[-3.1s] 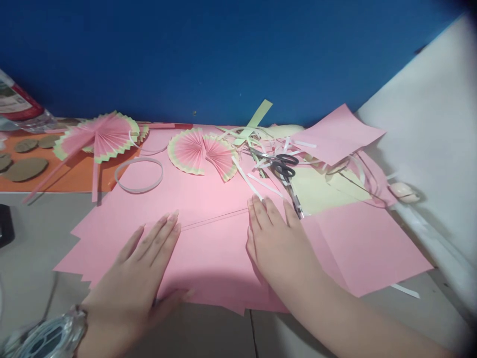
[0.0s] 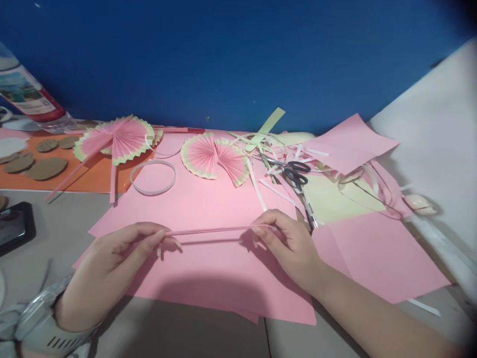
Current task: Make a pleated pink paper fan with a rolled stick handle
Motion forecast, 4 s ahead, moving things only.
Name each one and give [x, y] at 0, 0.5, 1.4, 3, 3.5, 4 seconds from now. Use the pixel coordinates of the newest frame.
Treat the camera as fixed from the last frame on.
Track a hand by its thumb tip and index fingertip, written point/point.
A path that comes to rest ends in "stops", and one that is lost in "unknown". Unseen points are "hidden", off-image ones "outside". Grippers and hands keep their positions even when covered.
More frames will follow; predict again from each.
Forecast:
pleated pink fan with handles: [119, 138] [119, 138] [119, 138] [111, 140] [112, 118] [113, 92]
rolled pink paper stick: [212, 229] [212, 231] [203, 228] [207, 214] stops
rolled pink paper stick: [212, 232] [212, 234] [203, 230] [208, 218] stops
left hand: [163, 236]/[170, 242] [162, 236]/[175, 240] [148, 220]/[154, 235] [120, 169]/[75, 167] unknown
right hand: [254, 227]/[254, 237] [256, 226]/[258, 238] [254, 226]/[252, 242] [243, 225]/[244, 237] stops

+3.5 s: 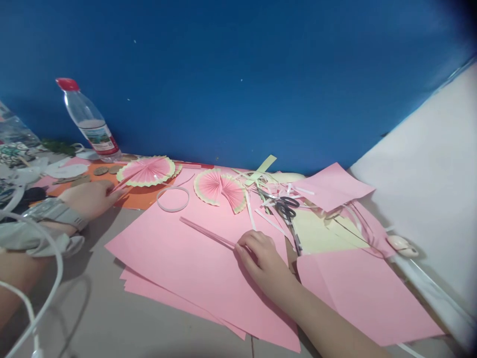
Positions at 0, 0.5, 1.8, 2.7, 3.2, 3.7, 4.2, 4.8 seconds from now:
pleated pink fan with handles: [153, 156] [160, 141] [232, 228] [235, 226] [228, 250] [229, 242] [230, 237] [232, 236]
right hand: [240, 246]/[240, 256] [240, 245]/[239, 255] [266, 226]/[252, 223] unknown

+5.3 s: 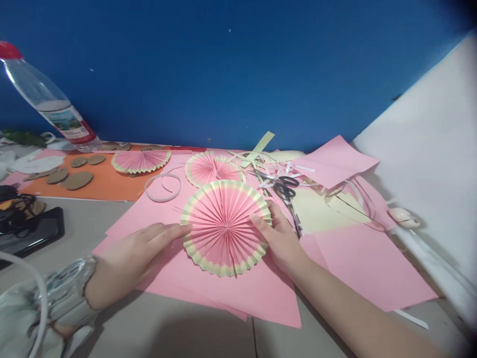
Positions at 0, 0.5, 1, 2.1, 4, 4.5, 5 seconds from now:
pleated pink fan with handles: [226, 228] [224, 230] [224, 227] [221, 222] hidden hidden [117, 148]
left hand: [176, 246]/[192, 227] [178, 251]/[175, 216] [180, 242]/[179, 237] [164, 238]/[179, 228] unknown
right hand: [250, 213]/[254, 210] [249, 215]/[249, 209] [251, 214]/[252, 207] [259, 208]/[251, 212] [264, 205]/[247, 206] stops

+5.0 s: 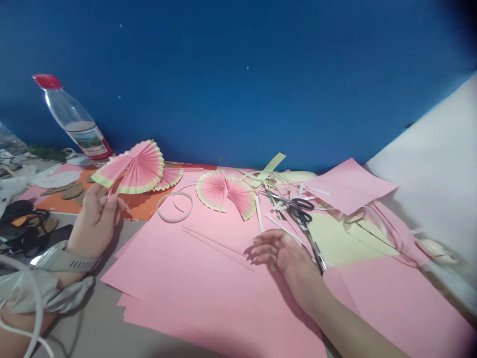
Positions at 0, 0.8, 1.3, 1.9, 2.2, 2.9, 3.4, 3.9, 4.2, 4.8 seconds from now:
pleated pink fan with handles: [134, 167] [150, 179] [148, 179] [139, 171] [147, 172] [151, 173] [148, 177] stops
rolled pink paper stick: [217, 242] [217, 242] [217, 242] [217, 242] [217, 242] [217, 242] [217, 242] [217, 242] [219, 237] [222, 227]
left hand: [122, 199]/[113, 188] [118, 202]/[107, 193] [112, 202]/[103, 216] [106, 198]/[101, 215] [98, 195]/[98, 196] [111, 187]/[98, 160] [81, 140]/[118, 147] [167, 127]/[198, 143] [231, 232]/[238, 229] [199, 211]/[197, 208]
right hand: [282, 234]/[264, 239] [280, 237]/[261, 244] [235, 268]/[233, 277] [158, 212]/[153, 208] [205, 176]/[201, 177] [204, 175]/[205, 167] [232, 220]/[225, 206] [236, 256]/[240, 239] [236, 245]/[236, 247] [249, 229]/[250, 243]

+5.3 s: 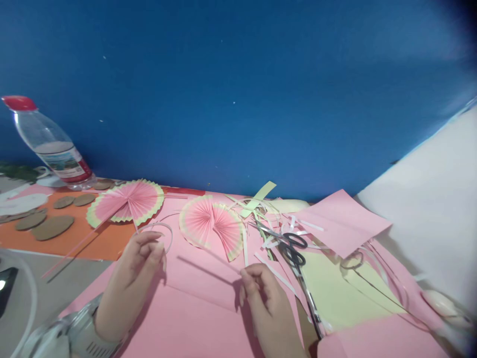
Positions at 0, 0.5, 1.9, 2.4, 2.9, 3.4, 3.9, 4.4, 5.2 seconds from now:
rolled pink paper stick: [212, 255] [205, 278] hidden hidden hidden hidden hidden hidden hidden
thin white tape roll: [154, 238] [154, 238] [209, 342] [198, 289] [190, 292] [189, 290] [199, 289] [203, 296] [204, 278]
left hand: [161, 249]/[162, 241] [179, 273]/[181, 271] outside [197, 325]/[204, 334] [196, 317]/[205, 318] [195, 312]/[205, 318] [199, 317]/[210, 307] [207, 336]/[212, 337] [210, 318]/[217, 323]
right hand: [245, 271]/[243, 287] [245, 279]/[234, 276] [229, 324]/[214, 315] [229, 332]/[213, 297] [225, 338]/[203, 298] [219, 340]/[195, 302] [222, 335]/[211, 293] [223, 328]/[222, 320] [223, 314]/[226, 307]

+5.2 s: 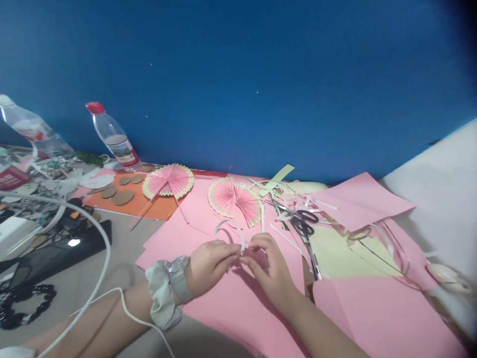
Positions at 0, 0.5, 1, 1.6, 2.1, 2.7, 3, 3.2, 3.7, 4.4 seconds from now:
thin white tape roll: [230, 236] [225, 231] [223, 237] [212, 228] [209, 221] [191, 207] [190, 205] stops
thin curved pink paper strip: [230, 225] [230, 225] [230, 225] [230, 225] [230, 225] [216, 230] [222, 247] [230, 263] [230, 263] hidden
pleated pink half-circle fan piece: [221, 197] [221, 197] [221, 197] [221, 197] [221, 197] [221, 197] [221, 197] [221, 197] [216, 196] [208, 241]
left hand: [237, 256]/[241, 261] [231, 245]/[241, 240] [230, 253]/[237, 257] [219, 244]/[221, 255] [207, 233]/[214, 241] [191, 219]/[201, 224] [189, 214]/[199, 219] stops
right hand: [246, 254]/[248, 250] [242, 245]/[246, 229] [240, 255]/[232, 238] [227, 239]/[224, 243] [246, 217]/[241, 202] [220, 242]/[220, 238] [236, 261]/[236, 266] [243, 288]/[250, 289] [206, 228]/[207, 206] [220, 252]/[220, 227]

